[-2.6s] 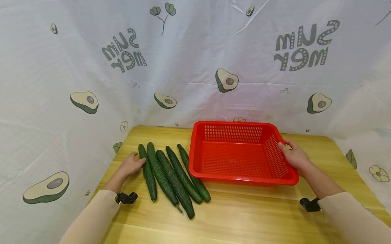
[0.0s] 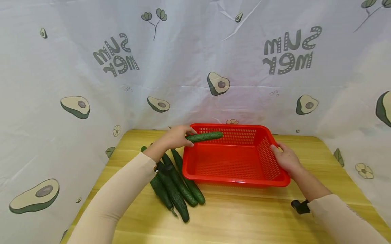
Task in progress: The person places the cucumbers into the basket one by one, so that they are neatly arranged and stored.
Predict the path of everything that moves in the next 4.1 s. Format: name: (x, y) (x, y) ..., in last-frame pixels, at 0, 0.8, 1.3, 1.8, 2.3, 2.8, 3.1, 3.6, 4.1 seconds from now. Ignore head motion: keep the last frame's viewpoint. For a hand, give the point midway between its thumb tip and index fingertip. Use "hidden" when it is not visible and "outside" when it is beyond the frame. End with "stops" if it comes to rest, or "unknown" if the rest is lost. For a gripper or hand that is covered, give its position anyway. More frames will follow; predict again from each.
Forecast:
slim green cucumber: (194, 138) (220, 142) (223, 145) (223, 146) (227, 141) (230, 143) (229, 144) stops
left hand: (202, 140) (231, 144) (232, 143) (219, 145) (223, 140) (218, 141) (216, 142) (214, 145) (224, 142)

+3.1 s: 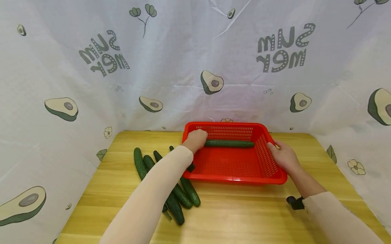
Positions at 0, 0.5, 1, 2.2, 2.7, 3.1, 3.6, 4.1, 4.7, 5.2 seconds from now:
long cucumber with stem: (142, 172) (142, 172) (142, 172) (142, 172) (142, 172) (130, 189) (125, 192) (120, 195) (118, 193) (119, 191)
left hand: (211, 142) (209, 145) (219, 142) (200, 132) (150, 149) (140, 164) (130, 172) (124, 179) (128, 174) (141, 167)

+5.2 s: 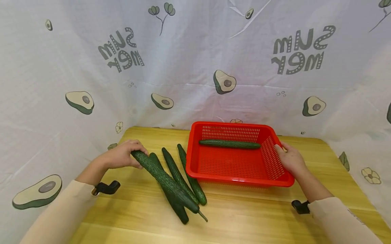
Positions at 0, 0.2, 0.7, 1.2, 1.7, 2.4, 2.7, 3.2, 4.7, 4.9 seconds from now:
long cucumber with stem: (165, 180) (177, 171) (211, 147) (228, 144) (228, 143) (227, 144) (223, 142) stops
thick dark green cucumber: (170, 195) (170, 195) (170, 195) (170, 195) (170, 195) (170, 195) (170, 195) (170, 195) (163, 190) (166, 190)
left hand: (152, 163) (161, 156) (190, 142) (211, 138) (212, 140) (212, 136) (208, 131) (206, 131) (153, 170) (150, 178)

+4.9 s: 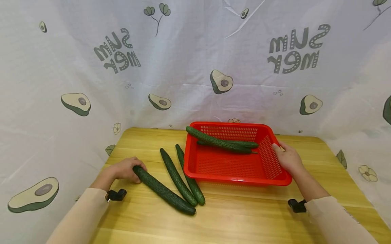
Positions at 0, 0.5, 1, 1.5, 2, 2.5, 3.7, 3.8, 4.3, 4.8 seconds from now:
thick dark green cucumber: (163, 191) (164, 197) (173, 202) (188, 195) (212, 167) (222, 145) (229, 149) (229, 149) (229, 149) (228, 152)
left hand: (148, 179) (147, 188) (157, 190) (170, 181) (191, 159) (209, 142) (219, 146) stops

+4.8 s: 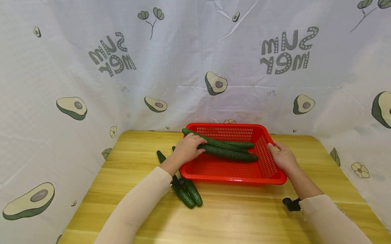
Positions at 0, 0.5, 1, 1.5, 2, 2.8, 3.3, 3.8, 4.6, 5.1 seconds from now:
tapered green cucumber: (177, 187) (177, 187) (177, 187) (172, 181) (170, 184) (169, 189) (176, 188) (189, 184) (226, 158) (228, 159)
left hand: (213, 148) (210, 147) (179, 150) (175, 166) (167, 176) (164, 181) (168, 179) (177, 176) (218, 153) (224, 155)

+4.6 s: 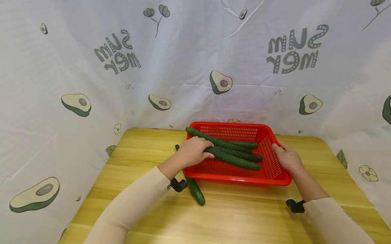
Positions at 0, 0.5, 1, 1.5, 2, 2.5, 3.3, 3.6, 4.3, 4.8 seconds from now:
smooth green cucumber: (189, 180) (189, 180) (189, 180) (189, 180) (189, 180) (189, 180) (188, 181) (187, 181) (193, 198) (217, 192)
left hand: (222, 153) (227, 155) (223, 156) (221, 156) (222, 155) (198, 144) (183, 165) (178, 173) (181, 192) (201, 186)

